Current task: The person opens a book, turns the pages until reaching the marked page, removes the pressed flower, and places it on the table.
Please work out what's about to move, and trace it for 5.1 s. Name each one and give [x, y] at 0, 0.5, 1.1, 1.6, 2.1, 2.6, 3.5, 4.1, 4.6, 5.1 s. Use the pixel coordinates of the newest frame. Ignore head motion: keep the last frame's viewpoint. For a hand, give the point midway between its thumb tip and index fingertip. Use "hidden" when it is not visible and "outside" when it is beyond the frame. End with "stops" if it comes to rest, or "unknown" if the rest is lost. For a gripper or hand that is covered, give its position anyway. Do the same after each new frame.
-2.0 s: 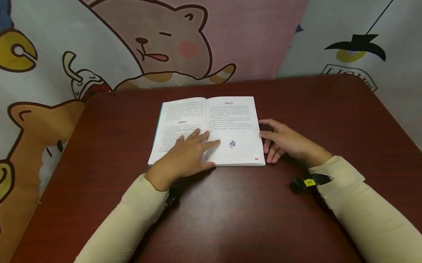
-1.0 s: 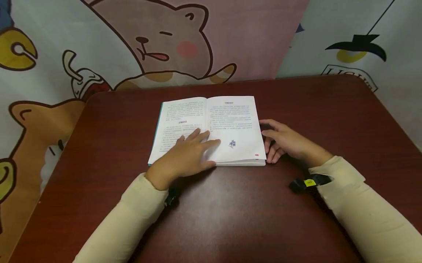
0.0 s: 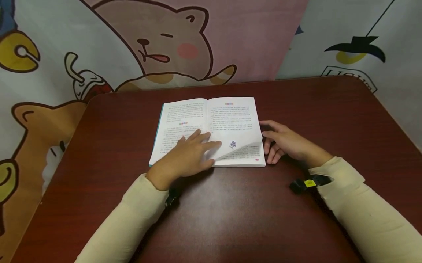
left hand: [222, 152] [223, 152] [225, 151] [224, 151] [224, 147] [225, 143] [223, 136] [211, 124] [198, 119] [190, 117]

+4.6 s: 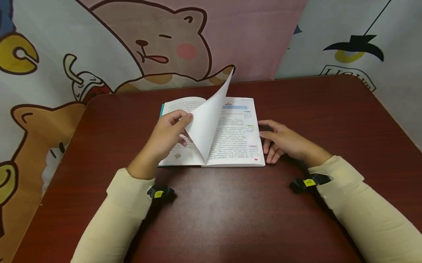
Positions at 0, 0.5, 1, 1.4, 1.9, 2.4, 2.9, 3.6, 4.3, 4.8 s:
left hand: [197, 119] [190, 118] [183, 124] [173, 130] [167, 139] [164, 150] [166, 143] [187, 130] [217, 145] [224, 155]

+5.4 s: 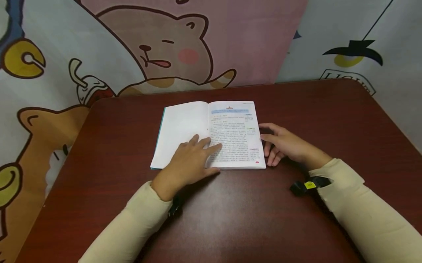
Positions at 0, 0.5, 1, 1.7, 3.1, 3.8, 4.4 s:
left hand: [225, 158] [225, 157] [224, 157] [222, 159] [217, 145] [204, 126] [191, 120]

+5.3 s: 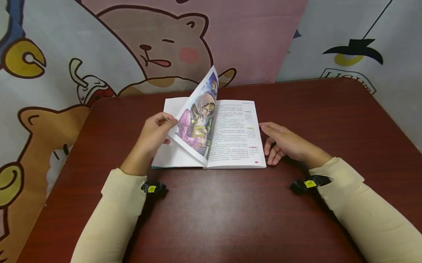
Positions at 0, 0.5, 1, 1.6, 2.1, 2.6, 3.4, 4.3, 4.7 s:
left hand: [181, 121] [176, 133] [167, 143] [166, 149] [166, 149] [175, 136] [213, 138] [225, 154] unknown

